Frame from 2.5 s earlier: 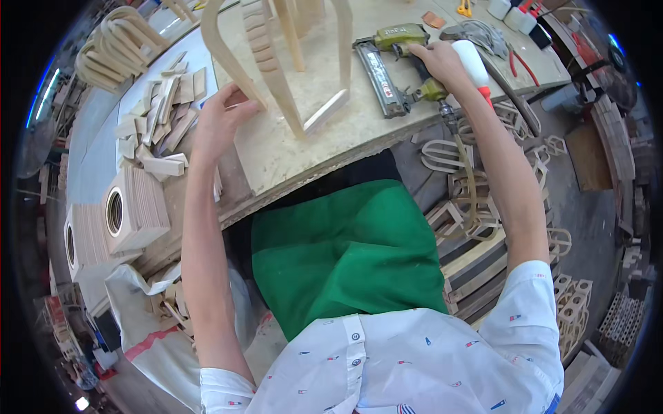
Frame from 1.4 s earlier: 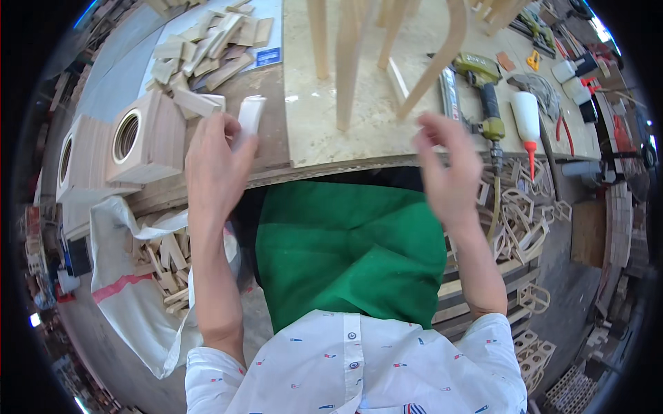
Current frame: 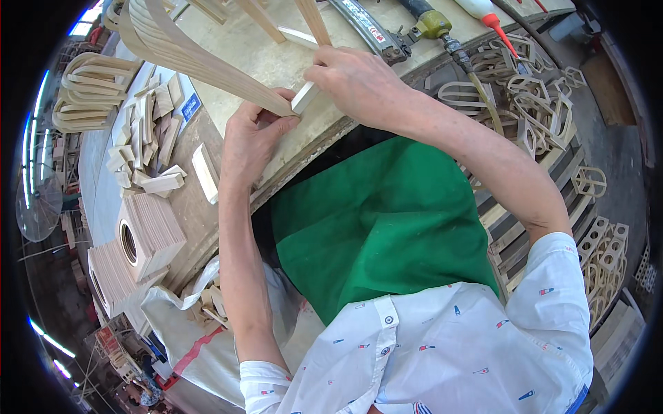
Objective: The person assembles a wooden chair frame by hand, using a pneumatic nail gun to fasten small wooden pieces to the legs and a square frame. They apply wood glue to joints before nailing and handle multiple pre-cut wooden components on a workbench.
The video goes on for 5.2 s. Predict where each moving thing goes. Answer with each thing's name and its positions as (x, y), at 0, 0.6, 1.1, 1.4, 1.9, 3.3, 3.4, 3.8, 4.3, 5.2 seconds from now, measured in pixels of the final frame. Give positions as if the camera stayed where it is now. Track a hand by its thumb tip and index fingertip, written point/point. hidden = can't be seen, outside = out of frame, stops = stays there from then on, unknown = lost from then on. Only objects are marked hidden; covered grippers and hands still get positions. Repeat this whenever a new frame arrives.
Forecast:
arched wooden chair frame: (228, 47) (228, 44) (228, 47) (227, 47) (227, 43) (222, 52) (224, 53) (222, 54) (226, 54) (217, 26)
green pneumatic nail gun: (399, 16) (399, 16) (399, 16) (399, 16) (401, 15) (366, 156) (366, 157) (370, 156) (367, 157) (403, 102)
short wooden slat: (306, 95) (303, 96) (303, 98) (303, 99) (319, 80) (316, 78) (318, 78) (316, 80) (317, 79) (310, 86)
left hand: (294, 119)/(290, 100) (300, 121)/(299, 90) (296, 119)/(301, 101) (297, 117)/(302, 94) (300, 114)/(296, 105) (299, 113)/(297, 109) (298, 113)/(295, 108) (292, 115)/(294, 104) (291, 117)/(290, 108) (303, 77)/(300, 41)
right hand: (326, 83)/(320, 78) (328, 84)/(317, 79) (329, 85)/(313, 78) (330, 85)/(313, 79) outside (373, 150)/(366, 142) (374, 151)/(367, 142) (381, 150)/(368, 143) (375, 149)/(365, 144) (420, 85)/(403, 82)

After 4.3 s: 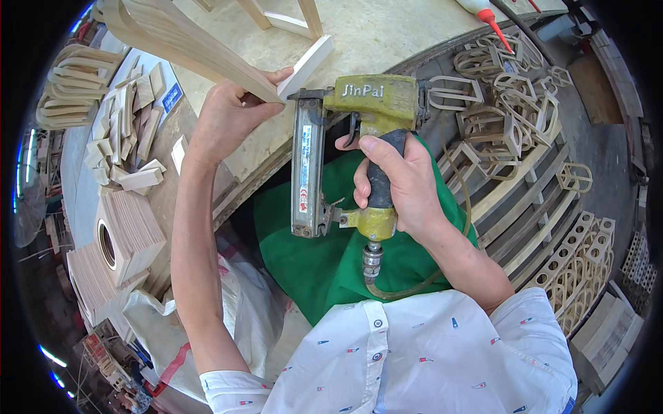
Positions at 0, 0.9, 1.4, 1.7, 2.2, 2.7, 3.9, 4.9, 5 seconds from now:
arched wooden chair frame: (212, 36) (203, 12) (199, 20) (201, 19) (197, 27) (202, 27) (221, 25) hidden hidden
green pneumatic nail gun: (357, 147) (399, 90) (399, 88) (399, 87) (403, 82) (406, 73) (394, 80) stops
left hand: (277, 106)/(276, 96) (292, 64)/(289, 28) (301, 74)/(306, 32) (302, 72)/(306, 31) (300, 73)/(299, 34) (291, 79)/(297, 41) (304, 64)/(306, 27) unknown
right hand: (369, 138)/(356, 133) (416, 73)/(397, 70) (411, 74)/(391, 70) (412, 73)/(395, 74) (413, 72)/(400, 79) (409, 73)/(394, 76) (409, 97)/(384, 66) (399, 99)/(377, 72) (399, 99)/(376, 71)

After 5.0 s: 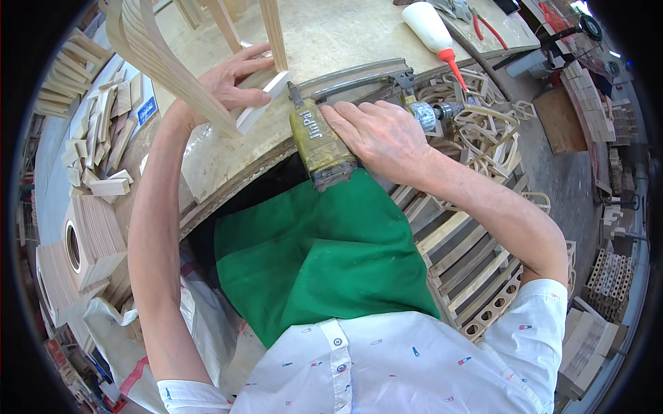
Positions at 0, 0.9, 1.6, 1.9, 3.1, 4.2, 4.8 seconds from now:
arched wooden chair frame: hidden (198, 35) (208, 40) (202, 47) (190, 49) (215, 56) (220, 55)
green pneumatic nail gun: (342, 119) (353, 102) (348, 35) (330, 34) (340, 31) stops
short wooden slat: hidden (263, 99) (266, 104) (256, 95) (220, 66) (273, 57) (276, 57)
short wooden slat: (140, 179) (140, 179) (140, 179) (140, 179) (231, 173) (253, 119) (255, 121)
right hand: (351, 136)/(332, 109) (353, 109)/(346, 87) (343, 12)/(355, 24) (331, 30)/(339, 8) (268, 163)/(255, 152) (281, 114)/(269, 104) (280, 116)/(269, 105)

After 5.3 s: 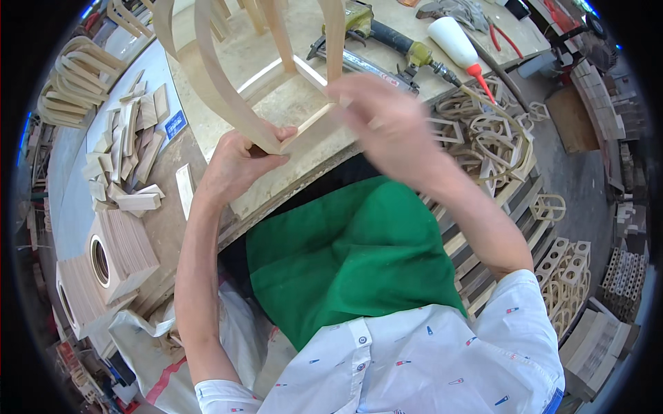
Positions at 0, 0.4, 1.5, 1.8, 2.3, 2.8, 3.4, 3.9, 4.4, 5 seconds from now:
arched wooden chair frame: (254, 62) (256, 54) (264, 76) (264, 77) (259, 72) (258, 76) (236, 48) (234, 50) (232, 50) (255, 66)
green pneumatic nail gun: (373, 47) (378, 47) (346, 205) (346, 205) (343, 207) (341, 205) (394, 152) (395, 150) (396, 149) (399, 160)
short wooden slat: (308, 126) (313, 121) (313, 113) (313, 112) (311, 111) (309, 113) (293, 121) (292, 123) (294, 124) (306, 122)
left hand: (283, 157)/(291, 131) (285, 155)/(289, 136) (282, 152)/(288, 133) (283, 151)/(288, 133) (278, 151)/(287, 125) (276, 152)/(284, 131) (298, 122)/(306, 73) (306, 128)/(318, 86) (307, 129)/(320, 86) (312, 123)/(325, 83)
right hand: (339, 106)/(334, 91) (375, 37)/(384, 28) (358, 197)/(344, 190) (355, 199)/(342, 192) (355, 196)/(345, 191) (352, 197)/(343, 194) (411, 138)/(395, 136) (407, 139)/(390, 135) (408, 139)/(394, 134) (414, 181)/(397, 141)

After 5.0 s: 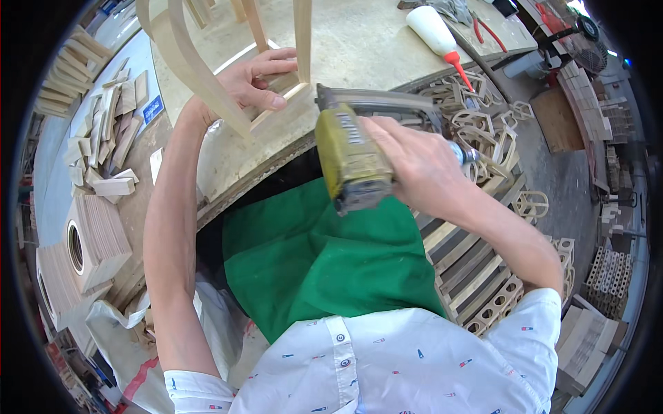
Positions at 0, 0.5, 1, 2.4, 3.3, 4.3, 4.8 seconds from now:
arched wooden chair frame: (230, 52) (230, 53) (226, 53) (227, 34) (246, 29) (231, 47) (210, 61)
green pneumatic nail gun: (368, 140) (357, 136) (355, 136) (366, 40) (359, 48) stops
short wooden slat: hidden hidden hidden (282, 57) (244, 62) (235, 65) (229, 67)
short wooden slat: (280, 109) (279, 108) (278, 108) (280, 108) (285, 71) (280, 64) (275, 58)
short wooden slat: (156, 162) (156, 162) (156, 162) hidden (161, 166) (275, 126) (269, 117)
left hand: (283, 107)/(299, 68) (282, 105)/(297, 67) (283, 104)/(299, 66) (202, 86)/(194, 69) (177, 166)/(158, 156) (218, 139)/(218, 107) (244, 144)/(242, 119)
right hand: (384, 162)/(365, 120) (366, 155)/(351, 123) (365, 154)/(350, 122) (370, 10)/(374, 25) (297, 96)/(309, 89) (292, 121)/(289, 109) (289, 110)/(286, 103)

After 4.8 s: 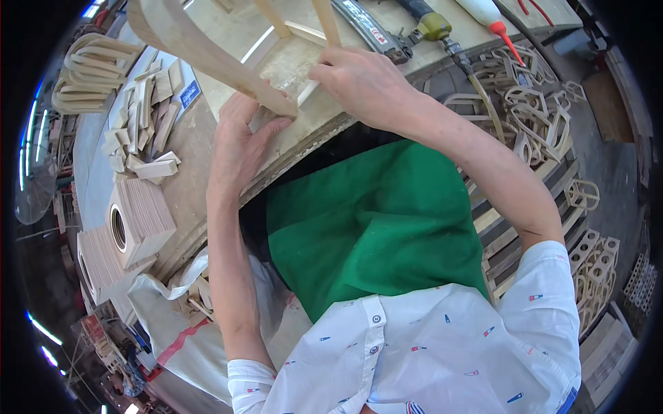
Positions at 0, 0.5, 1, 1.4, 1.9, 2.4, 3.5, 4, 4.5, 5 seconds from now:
arched wooden chair frame: (238, 43) (232, 42) (230, 41) (225, 40) (224, 44) (243, 37) (244, 48) (246, 47) (241, 49) (231, 30)
green pneumatic nail gun: (399, 19) (399, 19) (399, 19) (399, 19) (399, 19) (395, 20) (360, 159) (362, 159) (360, 160) (377, 149)
short wooden slat: (308, 92) (300, 94) (299, 95) (299, 96) (308, 84) (318, 77) (315, 77) stops
left hand: (283, 120)/(279, 96) (294, 121)/(290, 98) (293, 121)/(293, 88) (292, 119)/(295, 92) (291, 120)/(296, 93) (292, 113)/(295, 93) (295, 115)/(300, 87) (291, 115)/(298, 90) (294, 119)/(300, 89) (273, 103)/(283, 64)
right hand: (328, 84)/(325, 78) (318, 83)/(317, 80) (318, 85)/(312, 80) (319, 86)/(314, 85) (322, 67)/(319, 54) (399, 1)/(408, 2) (379, 146)/(365, 144) (380, 146)/(368, 144) (377, 149)/(361, 144) (398, 136)/(381, 128)

